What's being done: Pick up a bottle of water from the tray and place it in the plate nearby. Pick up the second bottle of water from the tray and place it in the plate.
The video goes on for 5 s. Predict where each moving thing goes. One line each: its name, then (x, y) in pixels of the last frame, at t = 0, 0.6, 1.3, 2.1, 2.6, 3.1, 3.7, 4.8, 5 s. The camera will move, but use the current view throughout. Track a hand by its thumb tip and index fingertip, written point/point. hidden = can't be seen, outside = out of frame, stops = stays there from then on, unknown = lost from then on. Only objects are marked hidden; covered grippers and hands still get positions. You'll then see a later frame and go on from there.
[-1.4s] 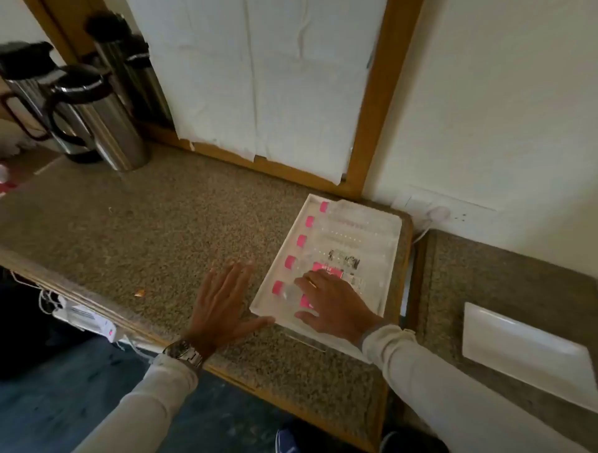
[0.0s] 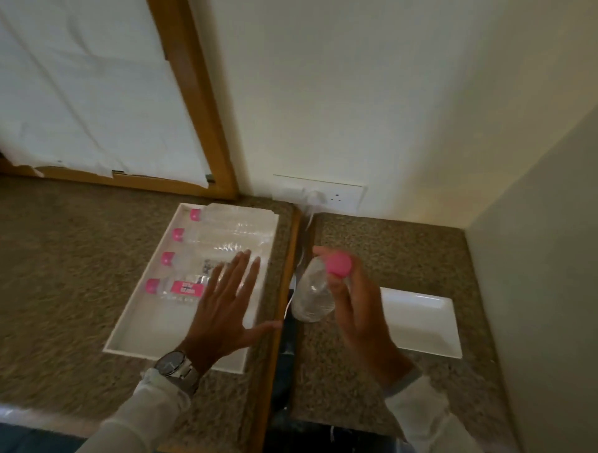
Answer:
clear water bottle with pink cap: (318, 288) (387, 290) (389, 302) stops
clear water bottle with pink cap: (193, 290) (193, 290) (193, 290) (193, 290) (193, 290) (184, 297) (221, 279) (479, 295) (460, 310)
left hand: (281, 321)/(257, 259) (365, 344)/(333, 290) (367, 347)/(335, 290) (210, 328)/(170, 272) (137, 366)/(114, 310) (135, 366)/(117, 310) (197, 340)/(169, 274) (372, 363)/(336, 300) (374, 359)/(337, 300)
right hand: (330, 269)/(322, 246) (395, 282)/(388, 263) (405, 287)/(402, 265) (212, 296)/(212, 269) (158, 295)/(157, 287) (136, 312)/(139, 304) (227, 264)/(236, 240) (479, 289)/(479, 268) (454, 304)/(456, 283)

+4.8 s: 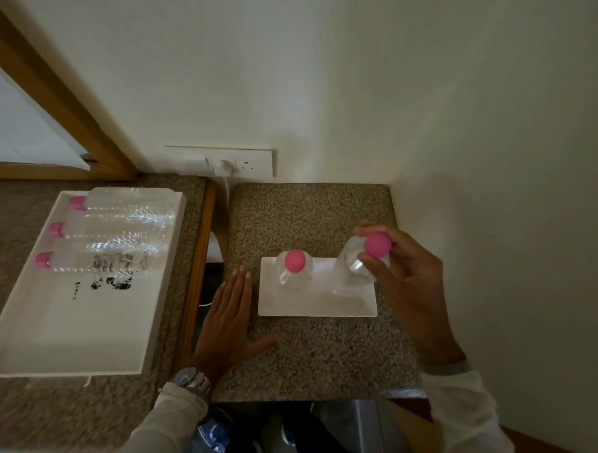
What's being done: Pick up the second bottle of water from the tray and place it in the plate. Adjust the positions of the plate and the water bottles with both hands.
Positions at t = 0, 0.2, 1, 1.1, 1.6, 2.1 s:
clear water bottle with pink cap: (293, 271) (293, 271) (293, 271) (293, 271) (293, 274) (284, 283)
clear water bottle with pink cap: (357, 262) (349, 278) (344, 275) (344, 275) (343, 274) (338, 289)
left hand: (283, 337)/(248, 278) (286, 332)/(251, 277) (286, 332)/(256, 278) (278, 326)/(250, 282) (265, 281)/(266, 270) (255, 286)/(258, 275)
right hand: (359, 256)/(360, 232) (346, 272)/(347, 249) (347, 272)/(354, 239) (389, 248)/(380, 234) (367, 275)/(362, 270) (365, 291)/(362, 277)

